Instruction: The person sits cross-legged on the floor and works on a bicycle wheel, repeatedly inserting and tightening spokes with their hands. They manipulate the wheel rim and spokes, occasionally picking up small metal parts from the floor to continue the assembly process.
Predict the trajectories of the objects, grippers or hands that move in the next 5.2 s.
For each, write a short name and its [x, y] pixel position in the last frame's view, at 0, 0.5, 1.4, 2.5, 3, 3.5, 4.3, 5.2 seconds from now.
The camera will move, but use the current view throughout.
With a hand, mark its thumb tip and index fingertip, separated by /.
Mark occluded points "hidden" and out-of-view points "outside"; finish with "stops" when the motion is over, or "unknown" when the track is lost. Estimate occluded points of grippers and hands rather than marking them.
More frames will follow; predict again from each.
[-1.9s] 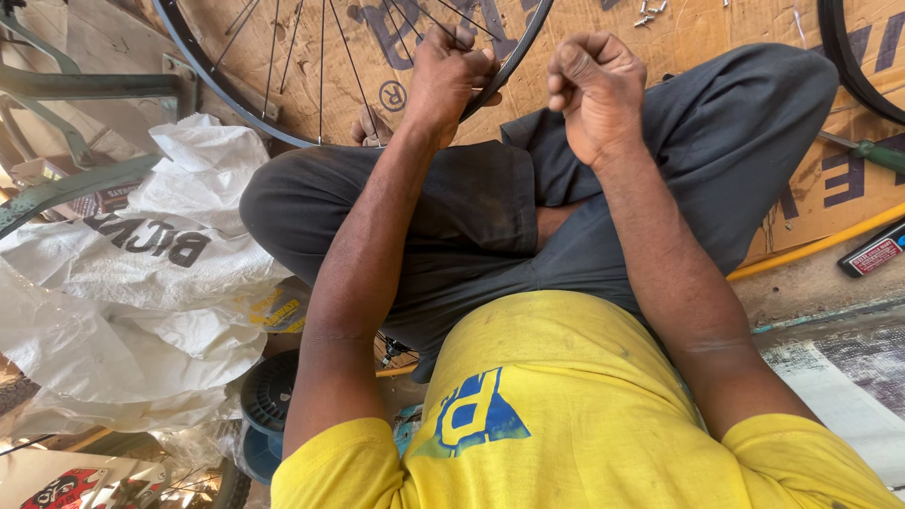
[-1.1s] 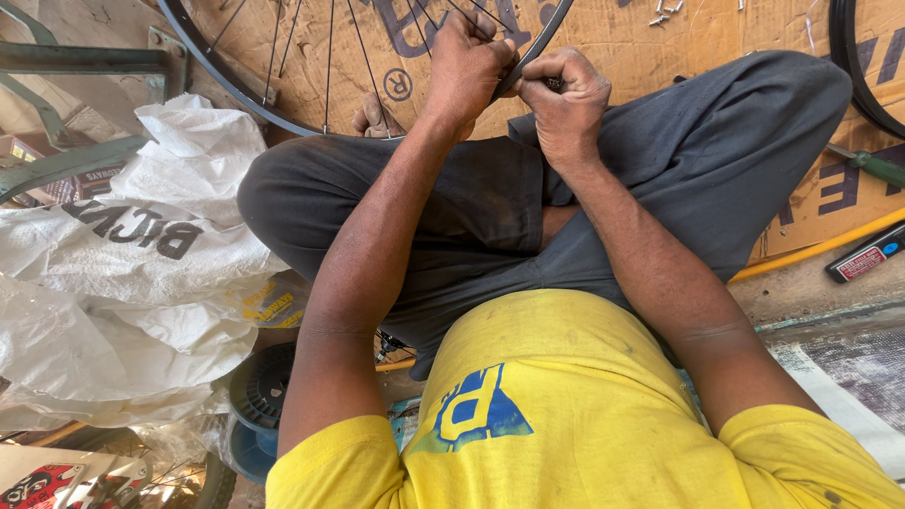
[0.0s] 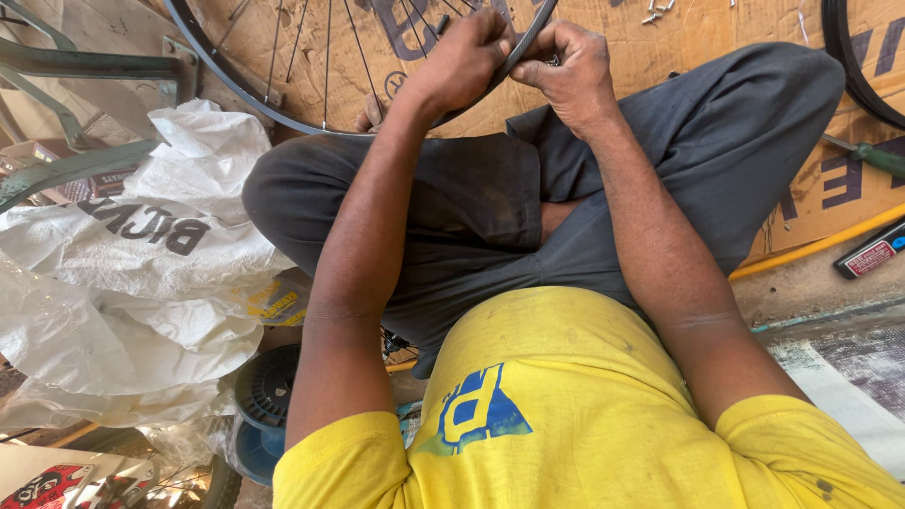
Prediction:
black spoked bicycle wheel: [359, 35] [364, 34] [362, 28] [373, 15] [370, 8] [367, 5] [375, 22] [382, 42]
handful of small silver spoke nipples: [556, 59] [582, 49] [599, 39] hidden hidden hidden hidden [534, 74]
left hand: [506, 37]/[503, 50] [517, 30]/[499, 54] [508, 38]/[492, 48] outside outside outside [420, 10]/outside [510, 42]/[509, 48]
right hand: [514, 66]/[521, 56] [579, 23]/[579, 13] outside/[604, 1] [579, 10]/[581, 4] [567, 12]/[573, 8] [562, 16]/[568, 12] [561, 19]/[566, 19] [539, 70]/[545, 66]

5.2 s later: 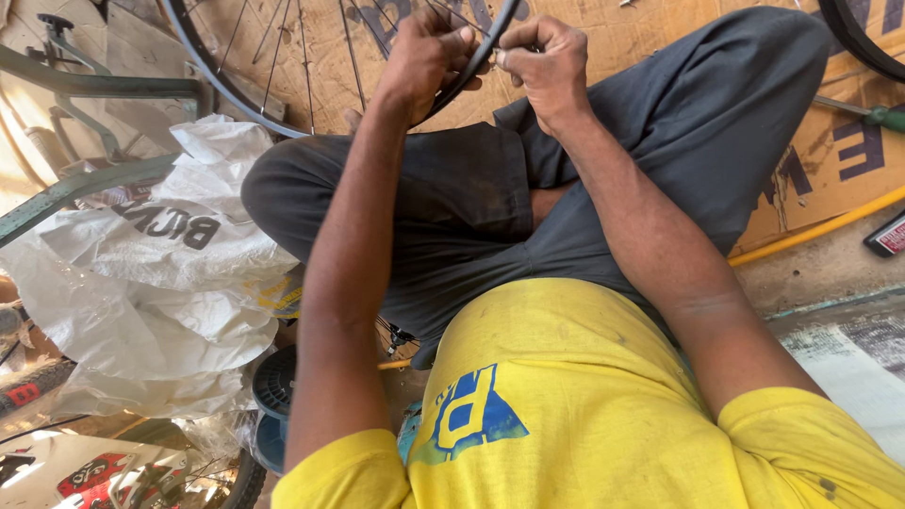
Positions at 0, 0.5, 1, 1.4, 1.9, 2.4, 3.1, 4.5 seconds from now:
black spoked bicycle wheel: [339, 35] [331, 34] [329, 36] [334, 26] [320, 15] [323, 11] [333, 7] [333, 24]
handful of small silver spoke nipples: [495, 57] [513, 56] [524, 40] [528, 24] [525, 26] [522, 29] [571, 3] hidden
left hand: [467, 26]/[469, 32] [473, 11]/[465, 15] [473, 9]/[472, 15] [481, 13]/[482, 13] [478, 12]/[472, 24] [485, 10]/[466, 31] [491, 8]/[468, 35] [459, 43]/[429, 15]
right hand: [500, 52]/[505, 47] [477, 53]/[487, 54] [482, 43]/[499, 41] [483, 34]/[496, 28] [491, 29]/[497, 24] [484, 43]/[494, 31] outside [505, 19]/[508, 17]

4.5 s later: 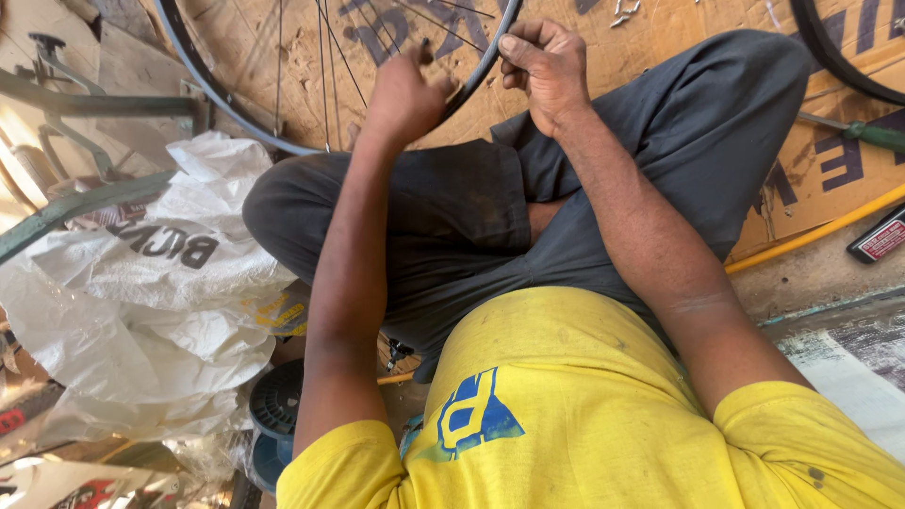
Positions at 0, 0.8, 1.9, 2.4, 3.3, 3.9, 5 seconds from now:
black spoked bicycle wheel: [339, 45] [334, 47] [334, 48] [338, 39] [337, 39] [338, 43] outside
left hand: [461, 64]/[433, 37] [471, 32]/[453, 29] [479, 42]/[477, 51] [489, 29]/[478, 57] [488, 21]/[477, 50] [488, 28]/[479, 40] [491, 8]/[491, 22]
right hand: [506, 41]/[509, 39] [481, 70]/[488, 70] [482, 60]/[494, 49] [493, 51]/[501, 44] [498, 47]/[505, 38] [519, 40]/[520, 23] unknown

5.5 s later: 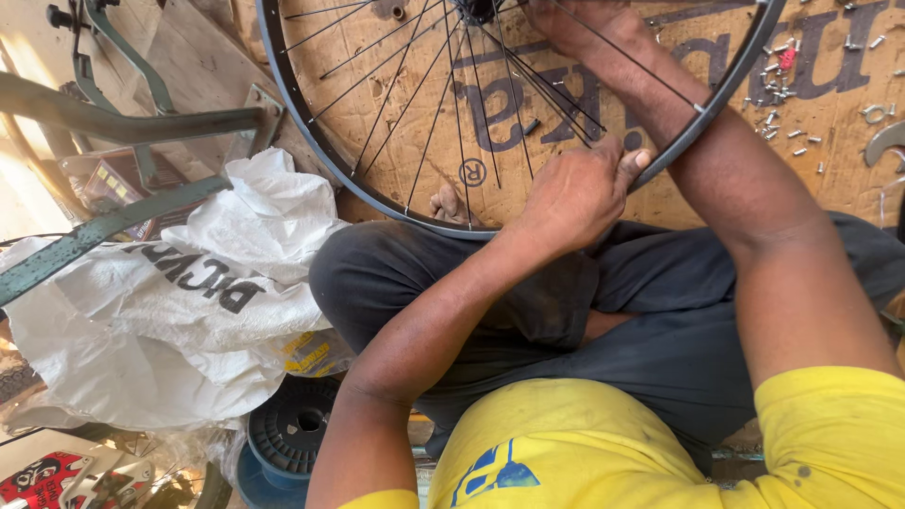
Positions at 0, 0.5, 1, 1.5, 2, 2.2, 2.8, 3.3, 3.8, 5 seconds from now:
black spoked bicycle wheel: [502, 64] [564, 88] [472, 120] [579, 78] [555, 54] [549, 66] [550, 72] [542, 65] [534, 58] [536, 80]
left hand: [638, 157]/[612, 162] [601, 203]/[615, 184] [516, 113]/[550, 14] [503, 31]/outside [560, 36]/[538, 9] [549, 54]/[520, 32] [542, 64]/[525, 36] [555, 44]/[543, 52] [570, 58]/[554, 58] [498, 58]/[488, 43]

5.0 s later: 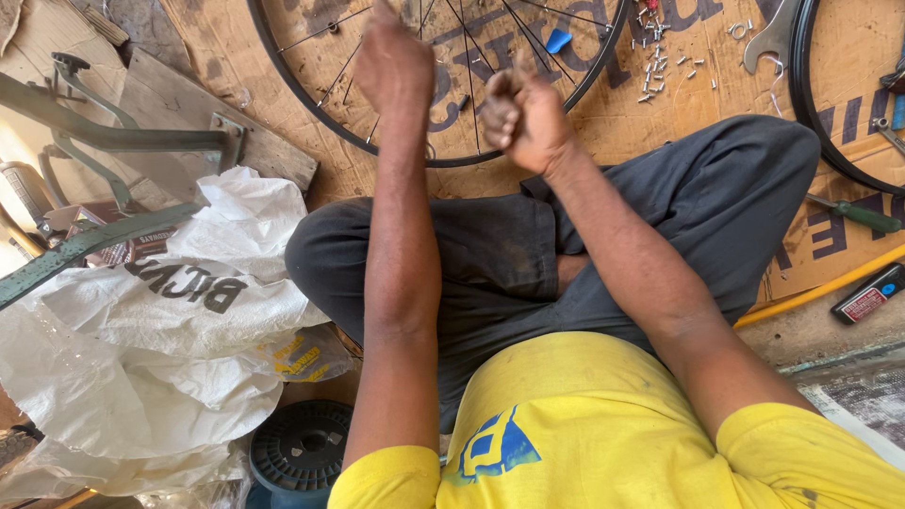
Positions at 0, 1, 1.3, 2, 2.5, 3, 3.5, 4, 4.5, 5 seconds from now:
black spoked bicycle wheel: [440, 45] [440, 53] [433, 49] [395, 73] [399, 64] [403, 66] [394, 82] stops
left hand: [401, 32]/[390, 20] [474, 146]/[463, 156] [483, 141]/[469, 157] [504, 94]/[492, 105] [512, 85]/[496, 87] [525, 80]/[510, 83] [520, 77]/[508, 79] [518, 78]/[506, 82] stops
right hand: [525, 59]/[496, 95] [503, 126]/[515, 128] [514, 103]/[525, 108] [565, 41]/[565, 51] [603, 78]/[602, 67] [560, 109]/[568, 108] [535, 119]/[545, 116] [520, 125]/[534, 128] [523, 120]/[542, 114] [524, 114]/[539, 110]

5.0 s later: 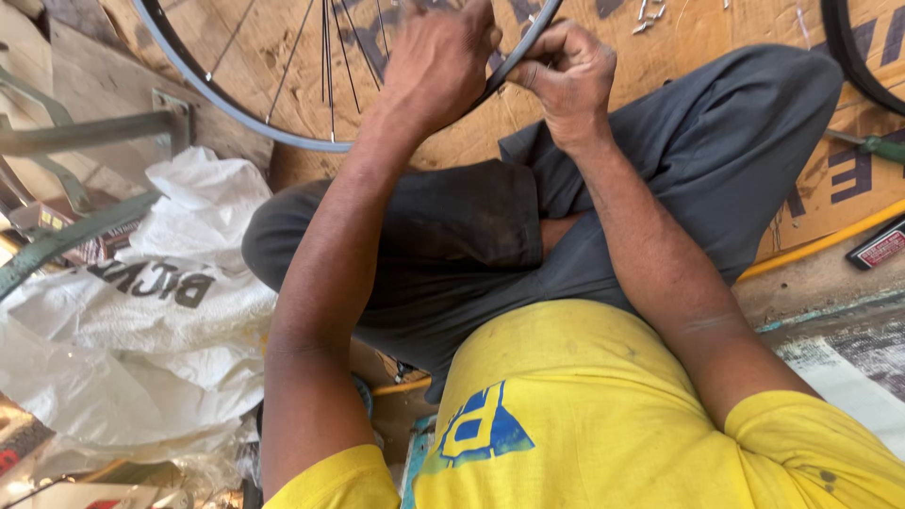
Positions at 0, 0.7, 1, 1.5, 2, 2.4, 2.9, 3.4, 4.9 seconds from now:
black spoked bicycle wheel: [346, 42] [350, 30] [343, 30] [347, 24] [346, 17] [346, 35] [347, 48] [358, 47] [348, 49]
left hand: [493, 26]/[481, 19] [516, 35]/[495, 49] [509, 36]/[487, 56] [508, 42]/[498, 48] [511, 43]/[486, 70] [492, 25]/[478, 44] [492, 66]/[482, 77] [462, 73]/[459, 54] [489, 60]/[487, 73]
right hand: [507, 64]/[525, 56] [509, 69]/[526, 58] [509, 67]/[521, 59] [516, 64]/[524, 57] [512, 70]/[519, 65] [511, 68]/[517, 62] [508, 83]/[517, 74] [587, 28]/[581, 12] [490, 91]/[507, 87]

